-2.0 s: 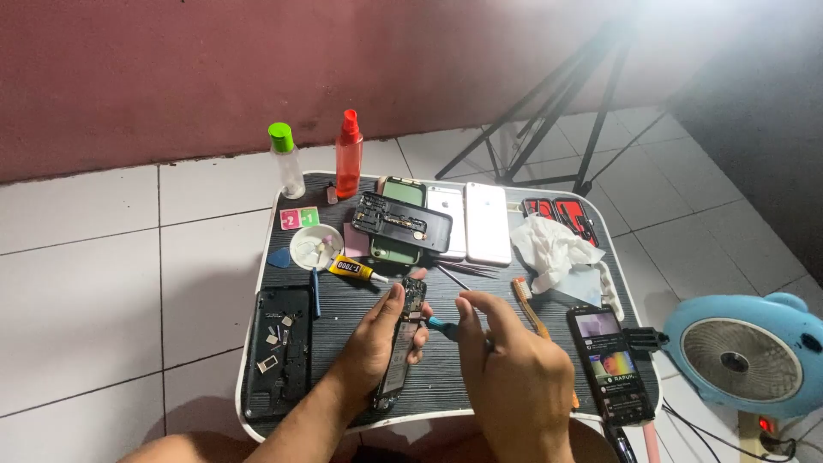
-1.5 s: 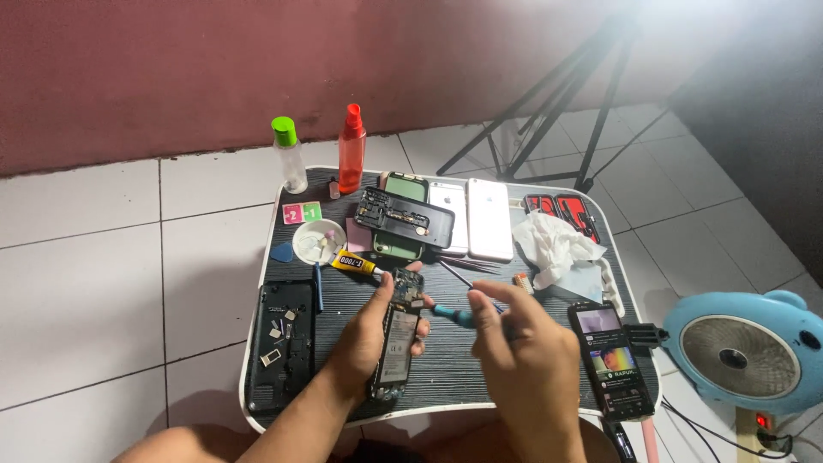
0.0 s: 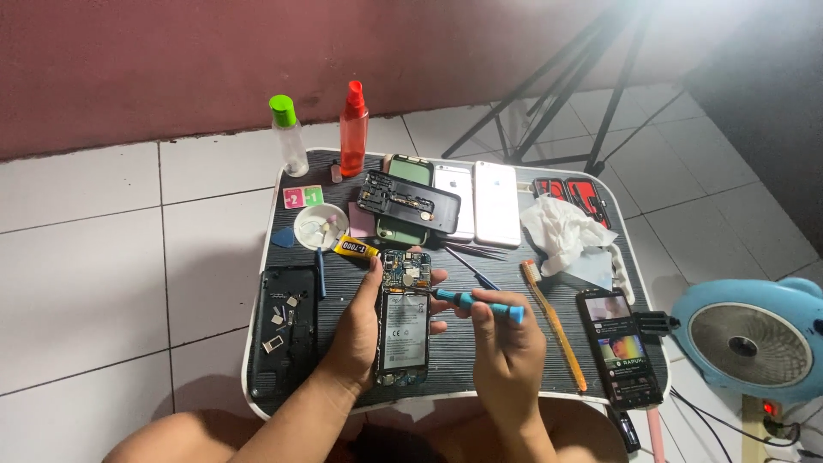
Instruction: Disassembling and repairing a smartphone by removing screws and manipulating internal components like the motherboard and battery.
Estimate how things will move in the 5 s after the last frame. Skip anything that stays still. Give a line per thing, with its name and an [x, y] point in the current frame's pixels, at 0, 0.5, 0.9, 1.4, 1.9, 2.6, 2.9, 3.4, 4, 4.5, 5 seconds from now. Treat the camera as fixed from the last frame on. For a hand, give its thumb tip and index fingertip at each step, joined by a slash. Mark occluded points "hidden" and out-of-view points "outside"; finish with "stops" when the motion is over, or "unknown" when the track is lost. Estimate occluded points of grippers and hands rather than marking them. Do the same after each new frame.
opened smartphone with exposed battery and motherboard: [405, 319] [403, 316] [398, 321] [400, 321] [400, 320] [398, 324] [398, 324] [398, 327] [426, 332] [440, 341] [433, 340]
light blue precision screwdriver: [473, 302] [469, 302] [457, 304] [459, 312] [465, 311] [451, 312] [461, 312] [466, 305] [517, 310] [530, 323] [513, 329]
left hand: [376, 262]/[421, 246] [377, 259]/[421, 249] [381, 265]/[417, 251] [383, 265]/[422, 264] [384, 266]/[420, 261] [382, 267]/[418, 256] [382, 266]/[417, 260] [380, 265]/[415, 253] [423, 269]/[440, 250] [437, 282]/[452, 263] [428, 283]/[448, 266]
right hand: [473, 311]/[472, 296] [467, 313]/[470, 295] [467, 303]/[489, 319] [476, 303]/[471, 288] [456, 314]/[471, 272] [452, 324]/[441, 288] [456, 328]/[452, 277] [466, 325]/[454, 271] [507, 330]/[523, 270] [525, 336]/[526, 294] [511, 329]/[519, 299]

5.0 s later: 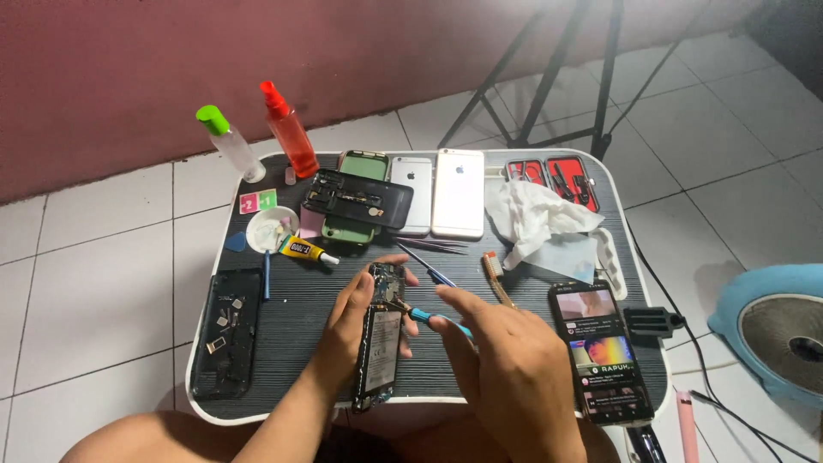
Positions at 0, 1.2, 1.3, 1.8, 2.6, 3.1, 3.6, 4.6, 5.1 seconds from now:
opened smartphone with exposed battery and motherboard: [381, 336] [381, 335] [382, 338] [387, 340] [346, 310] [349, 308] [344, 306] [347, 308] [351, 307]
light blue precision screwdriver: [440, 323] [421, 316] [441, 319] [451, 330] [432, 198] [424, 202] [437, 211] [402, 266] [415, 260]
left hand: [367, 276]/[406, 257] [364, 274]/[407, 264] [370, 276]/[409, 266] [380, 280]/[418, 267] [297, 259]/[340, 234] [302, 256]/[342, 231] [298, 251]/[342, 228] [309, 253]/[358, 230] [305, 249]/[359, 233]
right hand: [439, 323]/[447, 289] [428, 335]/[426, 316] [426, 326]/[436, 299] [465, 311]/[482, 281] [425, 196]/[432, 192] [416, 202]/[426, 199] [430, 217]/[438, 204] [400, 275]/[409, 259] [416, 262]/[417, 255]

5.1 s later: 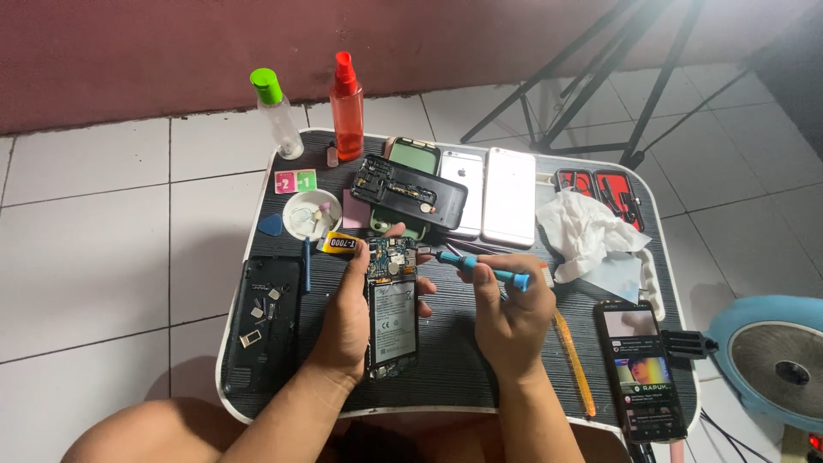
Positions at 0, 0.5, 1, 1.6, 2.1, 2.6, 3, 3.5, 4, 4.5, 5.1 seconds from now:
light blue precision screwdriver: [476, 266] [474, 266] [458, 266] [462, 280] [453, 275] [450, 273] [449, 274] [458, 276] [446, 274] [441, 274] [455, 273]
left hand: [353, 241]/[400, 227] [357, 242]/[403, 227] [367, 242]/[406, 232] [371, 246]/[413, 238] stops
right hand: [478, 269]/[476, 261] [476, 269]/[478, 259] [470, 253]/[486, 259] [461, 303]/[451, 250] [457, 290]/[445, 250] [461, 271]/[467, 240] [459, 269]/[464, 237] [457, 295]/[456, 235] [444, 286]/[440, 245] [443, 291]/[447, 280] [475, 242]/[498, 303]

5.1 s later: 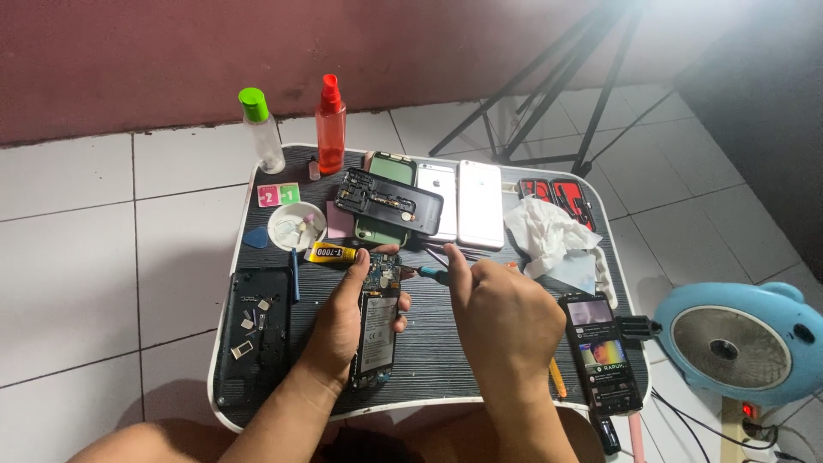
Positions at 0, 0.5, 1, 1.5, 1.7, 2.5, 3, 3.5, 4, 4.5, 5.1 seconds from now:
light blue precision screwdriver: [440, 277] [478, 220] [470, 214] [474, 259] [470, 264] [460, 264] [466, 262] [464, 280] [479, 290] stops
left hand: [360, 256]/[397, 245] [347, 255]/[384, 243] [342, 255]/[384, 242] [343, 252]/[387, 240] [348, 253]/[390, 240] [348, 248]/[391, 244] [359, 247]/[395, 246] [373, 258]/[409, 248] [383, 265]/[420, 259] stops
right hand: [457, 248]/[479, 302] [478, 219]/[484, 221] [471, 213]/[479, 216] [480, 261]/[481, 258] [482, 263]/[478, 262] [478, 259]/[466, 261] [459, 252]/[481, 246] [467, 275]/[476, 257] [478, 310]/[490, 261] [473, 309]/[473, 275] [469, 314]/[482, 267]

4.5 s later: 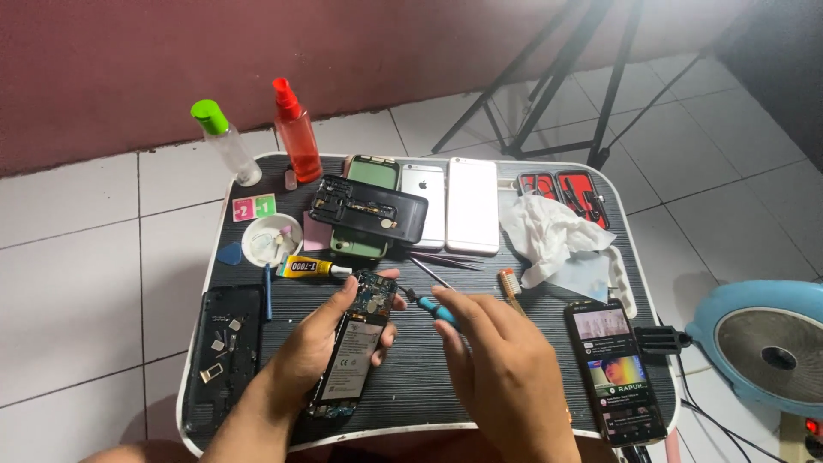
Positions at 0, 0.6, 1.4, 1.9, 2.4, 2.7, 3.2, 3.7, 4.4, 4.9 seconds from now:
light blue precision screwdriver: [441, 313] [446, 312] [445, 313] [442, 318] [466, 308] [458, 253] [417, 223] [425, 299] [426, 315] [426, 323]
left hand: [349, 279]/[395, 269] [347, 280]/[397, 270] [347, 283]/[395, 270] [354, 285]/[398, 271] [342, 276]/[391, 264] [328, 274]/[379, 258] [316, 278]/[365, 256] [303, 276]/[353, 248] [303, 276]/[355, 251] [316, 277]/[365, 252]
right hand: [443, 329]/[440, 290] [440, 335]/[450, 282] [445, 319]/[453, 291] [458, 312]/[459, 303] [460, 316]/[468, 301] [459, 267]/[460, 246] [420, 233]/[421, 218] [427, 303]/[436, 295] [425, 315]/[436, 317] [424, 328]/[436, 321]

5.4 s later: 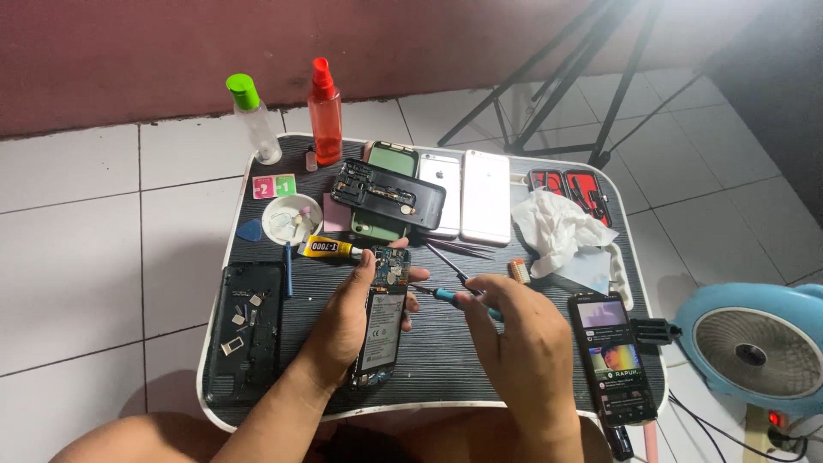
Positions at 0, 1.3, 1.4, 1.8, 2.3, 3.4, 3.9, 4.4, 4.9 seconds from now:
right hand: [460, 299]/[474, 283] [467, 303]/[475, 277] [465, 318]/[473, 273] [466, 319]/[473, 276] [461, 315]/[463, 283] [459, 311]/[474, 282] [462, 313]/[472, 279] [454, 325]/[468, 284] [464, 327]/[465, 310]

